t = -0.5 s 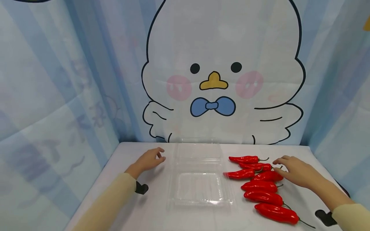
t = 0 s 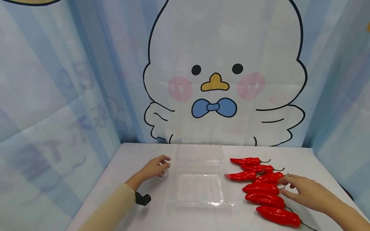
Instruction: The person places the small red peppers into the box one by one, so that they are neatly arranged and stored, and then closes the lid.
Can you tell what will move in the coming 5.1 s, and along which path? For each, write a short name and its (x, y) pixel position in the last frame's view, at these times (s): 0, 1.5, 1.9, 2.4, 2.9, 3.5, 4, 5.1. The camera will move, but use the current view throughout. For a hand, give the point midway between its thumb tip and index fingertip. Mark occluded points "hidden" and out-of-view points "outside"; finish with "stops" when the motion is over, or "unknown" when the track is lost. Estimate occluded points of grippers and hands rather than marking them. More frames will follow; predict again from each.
red chili pepper: (279, 216) (275, 216) (274, 216) (274, 213) (264, 201) (244, 193) (231, 190) (205, 195)
left hand: (171, 162) (175, 172) stops
right hand: (279, 189) (273, 216) (272, 217) (272, 211) (264, 199) (245, 193) (232, 190) (207, 193)

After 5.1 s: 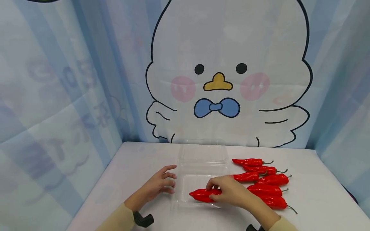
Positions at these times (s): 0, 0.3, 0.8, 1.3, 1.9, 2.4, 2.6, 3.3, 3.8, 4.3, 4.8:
red chili pepper: (207, 196) (203, 197) (199, 198) stops
right hand: (209, 194) (205, 196) (201, 197) (198, 199) (199, 198) (203, 194) (205, 193) (215, 190) (223, 189) (232, 188) (248, 192)

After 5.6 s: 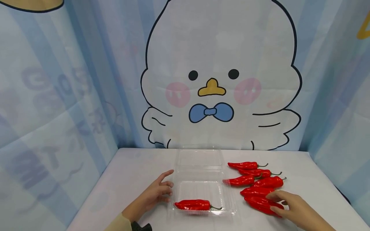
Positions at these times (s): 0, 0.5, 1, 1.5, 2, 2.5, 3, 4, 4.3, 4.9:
red chili pepper: (264, 205) (265, 206) (264, 205) (264, 202) (258, 195) (247, 190) (233, 190) (218, 192) (211, 192) (206, 195)
right hand: (267, 204) (268, 206) (267, 207) (268, 204) (262, 196) (250, 191) (237, 191) (222, 193) (216, 193) (211, 195)

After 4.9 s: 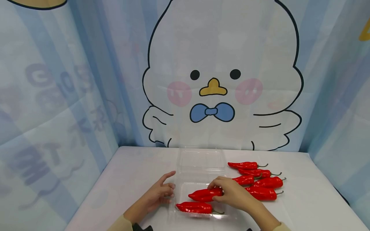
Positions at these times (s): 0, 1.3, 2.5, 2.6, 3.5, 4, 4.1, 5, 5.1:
red chili pepper: (206, 195) (197, 197) stops
right hand: (211, 195) (202, 197) (209, 190) (212, 190) (227, 186) (240, 190) (244, 190) (272, 192) (272, 192)

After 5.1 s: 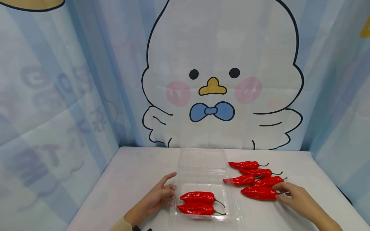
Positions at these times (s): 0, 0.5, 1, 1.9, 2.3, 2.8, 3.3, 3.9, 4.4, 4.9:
red chili pepper: (259, 193) (260, 193) (260, 194) (258, 194) (258, 191) (254, 184) (247, 181) (237, 181) (232, 181) (225, 181)
right hand: (274, 192) (271, 194) (270, 196) (268, 197) (269, 195) (267, 189) (259, 186) (248, 182) (243, 182) (236, 181)

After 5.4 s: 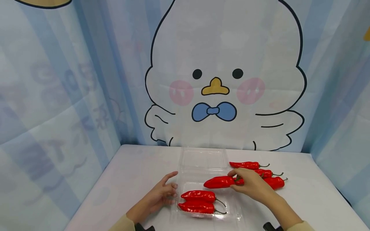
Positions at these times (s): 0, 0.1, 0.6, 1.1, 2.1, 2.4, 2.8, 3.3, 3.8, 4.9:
red chili pepper: (220, 182) (218, 182) (212, 184) (204, 185) (199, 185) stops
right hand: (229, 181) (228, 181) (222, 182) (215, 184) (212, 186) (213, 185) (217, 183) (225, 181) (236, 182) (256, 185)

